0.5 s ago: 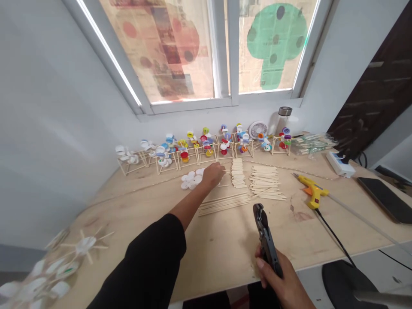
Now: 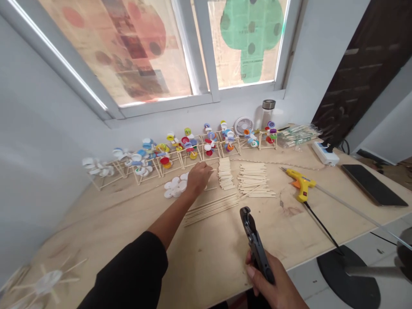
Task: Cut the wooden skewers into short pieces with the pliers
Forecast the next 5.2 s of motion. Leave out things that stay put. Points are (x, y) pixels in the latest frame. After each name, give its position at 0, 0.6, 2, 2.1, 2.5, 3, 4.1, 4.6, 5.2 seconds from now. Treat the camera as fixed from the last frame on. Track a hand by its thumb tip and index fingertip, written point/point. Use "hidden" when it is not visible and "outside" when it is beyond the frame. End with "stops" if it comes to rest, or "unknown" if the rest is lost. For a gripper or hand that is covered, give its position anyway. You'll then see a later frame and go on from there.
black cutting pliers: (256, 245) (258, 247) (262, 255) (262, 256) (262, 254) stops
long wooden skewer: hidden hidden hidden hidden (170, 236) (154, 228) (154, 250) (157, 247) (178, 231)
short wooden stick: (212, 171) hidden hidden hidden hidden hidden (169, 267) (170, 266) (179, 255)
left hand: (213, 172)/(213, 174) (260, 179)/(258, 182) (200, 224)/(205, 227) (197, 225)/(203, 225) (174, 231)/(178, 223) (165, 246)/(166, 237) (177, 259)/(183, 256) (179, 261)/(184, 257) (187, 254)/(188, 255)
right hand: (248, 267)/(245, 266) (251, 270)/(247, 263) (248, 274)/(247, 269) (248, 275)/(247, 270) (250, 275)/(249, 267) stops

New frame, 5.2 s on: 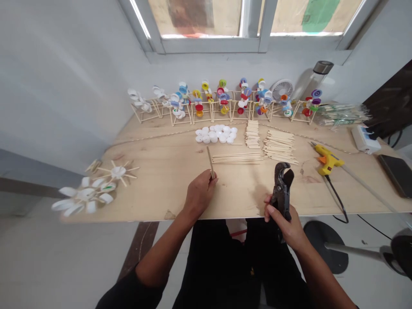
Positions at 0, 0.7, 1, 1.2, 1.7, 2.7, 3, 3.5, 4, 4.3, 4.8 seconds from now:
black cutting pliers: (281, 194) (281, 194) (281, 195) (281, 196) (263, 195) (262, 196) (264, 193) (264, 189) (256, 184) (253, 184) (251, 185)
long wooden skewer: (210, 163) (207, 165) (212, 163) (215, 161) (236, 157) (270, 177) (272, 174) (274, 169) (267, 164) (262, 161) (257, 158)
short wooden stick: (210, 179) (208, 183) hidden hidden hidden hidden hidden hidden hidden (247, 175) (242, 170)
left hand: (216, 181)/(216, 182) (215, 182)/(216, 183) (214, 181)/(216, 183) (214, 180)/(215, 184) (222, 184)/(219, 191) (228, 187)/(232, 193) (227, 183)/(234, 188) (239, 176)/(246, 170) (240, 172)/(244, 169) (240, 169)/(243, 167) (238, 164)/(241, 163)
right hand: (269, 205)/(266, 203) (269, 205)/(266, 204) (268, 206)/(265, 205) (269, 205)/(265, 204) (257, 211)/(256, 205) (256, 211)/(257, 207) (256, 207)/(260, 208) (256, 201)/(260, 208) (250, 196)/(252, 201) (248, 194)/(250, 199) (246, 195)/(249, 200)

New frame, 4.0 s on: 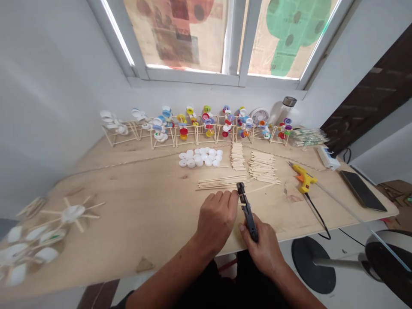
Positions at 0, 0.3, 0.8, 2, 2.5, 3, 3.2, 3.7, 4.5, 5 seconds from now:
black cutting pliers: (247, 211) (244, 210) (241, 211) (245, 215) (245, 221) (241, 218) (240, 216) (237, 211) (234, 206) (230, 199)
long wooden skewer: (256, 190) (251, 187) (246, 183) (254, 192) (255, 198) (251, 197) (250, 195) (245, 189) (240, 179) (239, 171)
short wooden stick: hidden (238, 202) (232, 197) hidden hidden hidden hidden hidden (220, 186) (219, 185)
left hand: (231, 201)/(235, 196) (230, 197)/(233, 193) (227, 191)/(230, 189) (229, 200)/(232, 196) (229, 211)/(232, 208) (228, 210)/(233, 207) (226, 206)/(231, 205) (223, 199)/(227, 201) (223, 188)/(221, 197) (216, 185)/(220, 183)
right hand: (242, 226)/(245, 231) (240, 223)/(242, 228) (238, 223)/(241, 229) (241, 237)/(241, 236) (244, 241)/(243, 237) (242, 237)/(242, 232) (240, 234)/(240, 228) (236, 227)/(237, 225) (233, 218)/(237, 221) (230, 210)/(234, 213)

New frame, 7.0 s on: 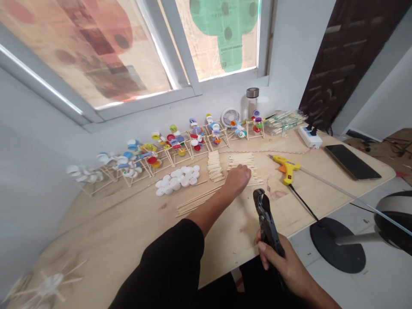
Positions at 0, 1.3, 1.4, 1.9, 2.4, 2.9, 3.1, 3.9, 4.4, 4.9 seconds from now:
black cutting pliers: (268, 225) (267, 227) (266, 227) (266, 226) (262, 230) (261, 230) (262, 232) (262, 232) (262, 234) (236, 247)
long wooden skewer: hidden hidden hidden hidden hidden (171, 191) (155, 200) (176, 211) (180, 205) (187, 219)
left hand: (246, 176)/(246, 177) (232, 187)/(231, 188) (234, 187)/(233, 188) (211, 190)/(210, 194) (197, 197)/(199, 197) (176, 196)/(182, 193) (165, 206)/(172, 203) (185, 220)/(190, 218) (187, 221)/(192, 218) (185, 253)/(193, 254)
right hand: (259, 242)/(256, 243) (256, 243)/(254, 245) (256, 243)/(255, 245) (256, 242)/(255, 245) (252, 245)/(252, 247) (250, 248)/(251, 249) (251, 248)/(251, 247) (251, 250)/(251, 248) (250, 251)/(252, 250) (235, 272)/(237, 263)

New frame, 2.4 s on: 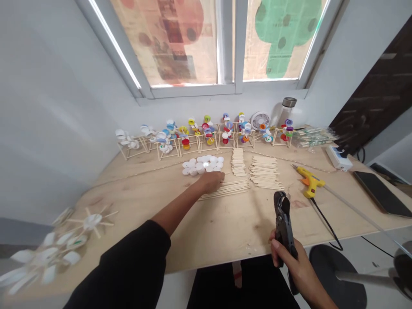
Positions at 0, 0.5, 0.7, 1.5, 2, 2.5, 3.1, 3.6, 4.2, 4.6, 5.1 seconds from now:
black cutting pliers: (285, 229) (284, 229) (284, 230) (285, 230) (285, 232) (258, 237) (251, 237) (247, 233) (247, 230) (246, 224) (245, 219)
long wooden skewer: hidden (204, 173) (192, 176) (205, 190) (209, 187) (223, 198) (235, 216) (237, 214) (241, 212) (238, 207) (238, 201)
left hand: (220, 185)/(221, 185) (208, 177)/(212, 177) (199, 183)/(204, 183) (212, 201)/(215, 201) (213, 202)/(217, 202) (219, 225)/(223, 229) (219, 243)/(227, 249) (215, 242)/(226, 243) (214, 238)/(227, 239) (212, 230)/(227, 229) (215, 224)/(228, 222)
right hand: (274, 239)/(270, 242) (272, 241)/(269, 243) (272, 241)/(269, 242) (273, 243)/(270, 242) (273, 243)/(271, 245) (255, 258)/(255, 251) (246, 261)/(247, 254) (241, 258)/(243, 253) (240, 255)/(242, 254) (240, 245)/(245, 250) (238, 236)/(242, 243)

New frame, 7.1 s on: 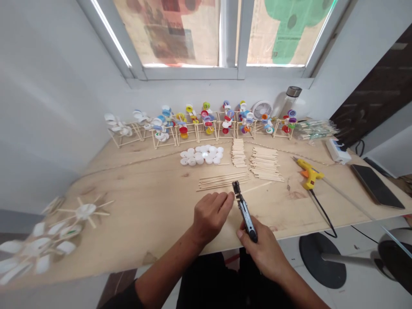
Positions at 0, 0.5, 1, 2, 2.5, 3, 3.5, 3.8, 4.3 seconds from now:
black cutting pliers: (245, 211) (246, 215) (248, 217) (243, 215) (237, 211) (235, 207) (231, 207) (259, 208) (278, 216)
long wooden skewer: (252, 189) (258, 193) (261, 196) (255, 194) (247, 190) (243, 187) (235, 193) (231, 179) (213, 178)
left hand: (227, 204)/(234, 196) (228, 202)/(235, 197) (230, 208)/(235, 201) (226, 206)/(230, 200) (222, 200)/(225, 196) (221, 198)/(224, 194) (214, 201)/(218, 196) (223, 195)/(224, 195) (215, 170)/(213, 175)
right hand: (240, 231)/(241, 235) (238, 237)/(237, 236) (243, 235)/(243, 232) (241, 230)/(245, 234) (236, 225)/(238, 228) (235, 222)/(237, 224) (232, 222)/(237, 226) (249, 223)/(249, 227) (268, 226)/(263, 228)

